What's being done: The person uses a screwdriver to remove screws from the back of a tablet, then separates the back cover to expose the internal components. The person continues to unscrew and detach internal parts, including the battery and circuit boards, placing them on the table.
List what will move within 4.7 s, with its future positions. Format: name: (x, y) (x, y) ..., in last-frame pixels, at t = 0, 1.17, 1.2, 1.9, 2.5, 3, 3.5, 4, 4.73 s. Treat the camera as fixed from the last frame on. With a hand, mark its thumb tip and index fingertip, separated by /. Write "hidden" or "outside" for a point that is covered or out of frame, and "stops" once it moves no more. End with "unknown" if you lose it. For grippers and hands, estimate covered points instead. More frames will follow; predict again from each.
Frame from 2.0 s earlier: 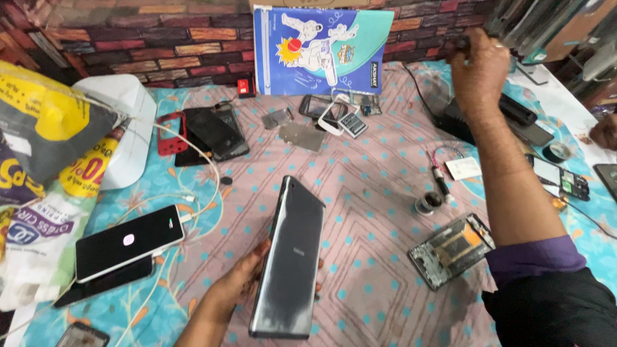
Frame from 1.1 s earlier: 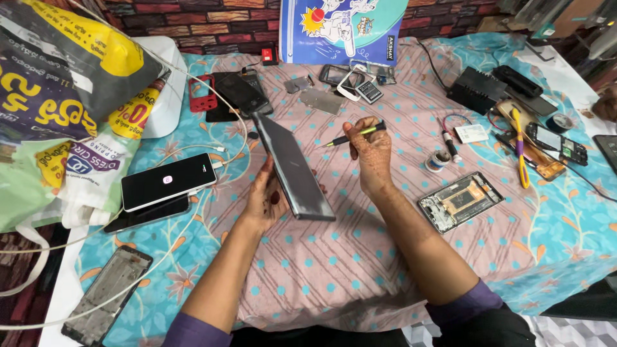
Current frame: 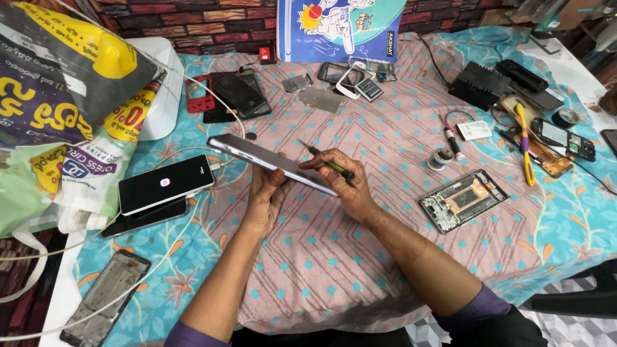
tablet body with yellow-edged battery: (271, 167) (268, 169) (268, 169) (257, 167) (258, 167) (259, 169) (257, 169) (252, 163) (247, 163)
dark grey tablet back cover: (273, 161) (269, 162) (268, 162) (258, 159) (259, 159) (260, 158) (258, 159) (253, 157) (247, 158)
black and green screwdriver: (328, 162) (313, 179) (313, 179) (311, 176) (306, 177) (307, 177) (307, 179) (333, 176) (302, 208)
left hand: (277, 173)/(272, 150) (294, 179)/(274, 153) (294, 180)/(274, 154) (278, 174)/(258, 152) (284, 176)/(260, 150) (283, 179)/(260, 152) (281, 179)/(256, 152) (259, 168)/(238, 151) (253, 166)/(223, 154)
right hand: (322, 170)/(312, 165) (303, 188)/(307, 178) (304, 188)/(307, 178) (303, 188)/(299, 176) (303, 190)/(296, 177) (301, 190)/(298, 179) (302, 193)/(298, 183) (317, 179)/(322, 159) (301, 198)/(293, 189)

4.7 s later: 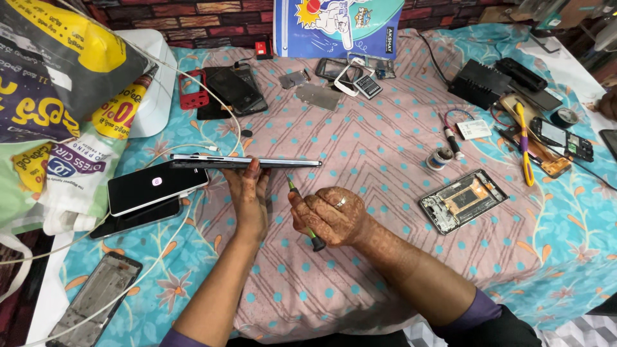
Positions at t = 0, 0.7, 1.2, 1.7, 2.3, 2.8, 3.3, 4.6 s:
tablet body with yellow-edged battery: (246, 164) (246, 163) (248, 164) (254, 169) (258, 172) (262, 172) (264, 171) (237, 162)
dark grey tablet back cover: (246, 159) (246, 159) (248, 159) (256, 159) (260, 160) (263, 160) (266, 160) (237, 158)
black and green screwdriver: (303, 211) (304, 208) (305, 204) (336, 192) (351, 166) (354, 155) (354, 153) (316, 197)
left hand: (252, 168)/(221, 154) (254, 166)/(219, 156) (256, 167)/(223, 154) (270, 173)/(242, 152) (275, 175)/(249, 151) (280, 178)/(255, 150) (279, 180)/(254, 152) (244, 164)/(210, 166)
right hand: (302, 201)/(293, 192) (305, 194)/(294, 188) (303, 193)/(296, 186) (315, 178)/(324, 180) (334, 157)/(330, 170) (342, 148)/(336, 162) (348, 141)/(341, 160) (302, 187)/(309, 184)

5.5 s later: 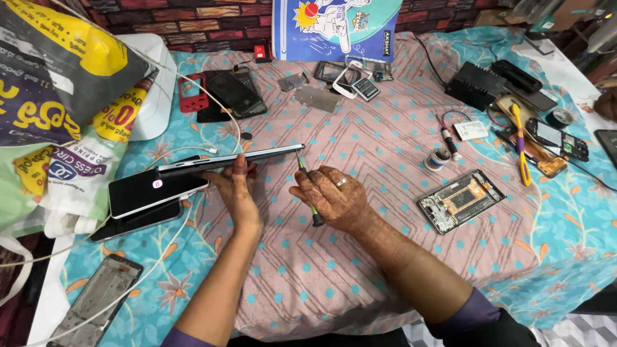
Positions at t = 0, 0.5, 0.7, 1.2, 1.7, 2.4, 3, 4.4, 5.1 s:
tablet body with yellow-edged battery: (229, 161) (221, 165) (217, 165) (228, 163) (232, 163) (233, 163) (228, 161) (240, 165) (239, 162)
dark grey tablet back cover: (229, 157) (221, 161) (217, 162) (228, 159) (232, 159) (233, 159) (228, 157) (240, 159) (239, 160)
black and green screwdriver: (308, 189) (302, 197) (300, 202) (296, 203) (315, 192) (339, 161) (304, 202) (339, 140) (346, 201)
left hand: (240, 162)/(202, 167) (230, 165)/(195, 160) (227, 167)/(191, 161) (235, 168)/(204, 168) (244, 166)/(202, 165) (248, 165)/(205, 161) (237, 162)/(202, 169) (253, 165)/(232, 149) (244, 165)/(222, 150)
right hand: (291, 185)/(298, 172) (289, 201)/(287, 183) (288, 200)/(286, 185) (286, 199)/(289, 186) (294, 183)/(302, 171) (317, 173)/(315, 170) (290, 189)/(294, 180) (317, 159)/(315, 155) (316, 195)/(322, 182)

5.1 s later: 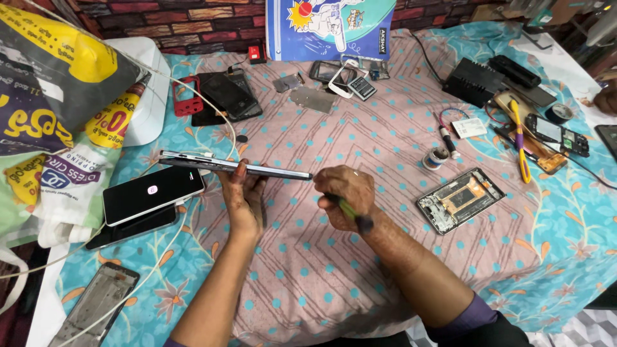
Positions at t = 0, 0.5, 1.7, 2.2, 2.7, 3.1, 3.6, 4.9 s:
tablet body with yellow-edged battery: (235, 167) (269, 177) (309, 209) (309, 212) (287, 180) (245, 166) (235, 162) (227, 161)
dark grey tablet back cover: (235, 164) (273, 174) (317, 213) (323, 214) (294, 179) (248, 161) (236, 157) (227, 157)
black and green screwdriver: (342, 205) (321, 162) (298, 157) (298, 157) (298, 157) (319, 165) (350, 186) (314, 207)
left hand: (240, 169)/(218, 154) (242, 173)/(276, 165) (285, 201)/(318, 193) (295, 202)/(325, 199) (252, 186)/(293, 171) (223, 164)/(242, 150) (234, 166)/(218, 154) (227, 169)/(205, 165)
right hand: (312, 199)/(318, 185) (319, 171)/(332, 164) (306, 187)/(303, 186) (331, 191)/(312, 191) (330, 137)/(327, 139) (315, 166)/(322, 159) (339, 180)/(345, 176) (311, 194)/(308, 195)

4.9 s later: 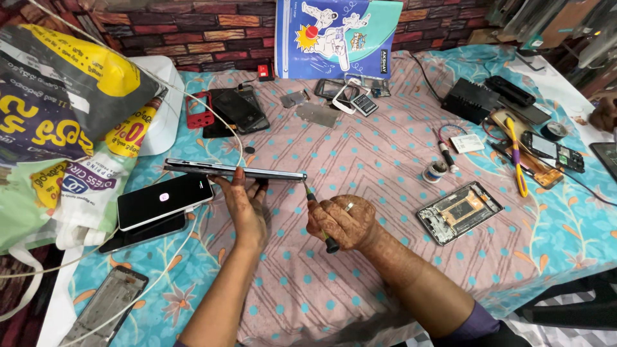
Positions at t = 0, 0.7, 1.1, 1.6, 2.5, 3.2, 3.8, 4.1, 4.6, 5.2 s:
tablet body with yellow-edged battery: (235, 172) (238, 174) (241, 176) (239, 174) (262, 179) (264, 180) (259, 176) (258, 176) (257, 175) (250, 172)
dark grey tablet back cover: (235, 168) (238, 170) (245, 165) (242, 169) (270, 175) (273, 176) (301, 149) (307, 143) (353, 129) (354, 139)
black and green screwdriver: (319, 216) (336, 197) (340, 176) (353, 186) (327, 183) stops
left hand: (235, 179)/(214, 175) (241, 178)/(213, 168) (245, 178)/(239, 157) (239, 174)/(240, 162) (236, 178)/(260, 164) (244, 173)/(267, 166) (220, 180)/(247, 164) (219, 175)/(243, 159) (230, 173)/(245, 163) (233, 179)/(238, 162)
right hand: (316, 204)/(314, 204) (324, 184)/(327, 186) (329, 172)/(332, 188) (350, 176)/(344, 181) (296, 210)/(295, 170) (292, 226)/(296, 191) (341, 170)/(340, 154) (355, 156)/(353, 142) (411, 137)/(408, 129) (340, 166)/(337, 160)

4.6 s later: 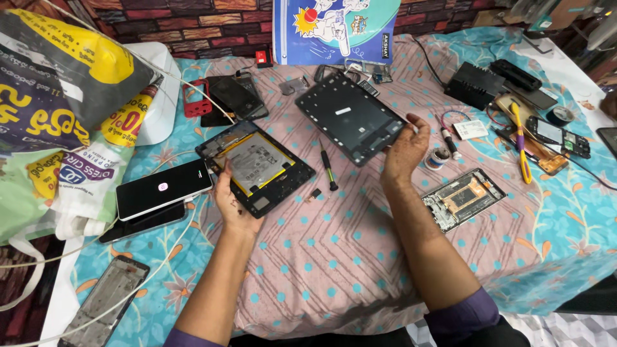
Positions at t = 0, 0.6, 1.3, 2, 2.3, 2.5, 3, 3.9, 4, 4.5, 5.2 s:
tablet body with yellow-edged battery: (255, 165) (248, 162) (248, 162) (249, 166) (250, 167) (249, 167) (252, 166) (270, 159) (286, 156) (302, 159) (305, 160)
small black and copper component: (314, 195) (314, 195) (317, 194) (331, 161) (329, 164) (329, 163) (364, 144) hidden hidden hidden hidden
left hand: (227, 162)/(243, 153) (231, 169)/(235, 152) (232, 168)/(237, 152) (233, 169)/(241, 156) (235, 169)/(243, 157) (235, 168)/(242, 156) (235, 170)/(243, 155) (280, 189)/(281, 166) (287, 196)/(291, 171) (304, 197)/(307, 181) (297, 205)/(306, 187)
right hand: (409, 124)/(407, 116) (339, 155)/(335, 149) (317, 207)/(320, 200) (341, 153)/(342, 149) (339, 156)/(339, 145) (340, 156)/(337, 145) (369, 137)/(366, 126) (330, 149)/(325, 138) (342, 140)/(337, 130) (348, 133)/(343, 135) (356, 133)/(352, 138)

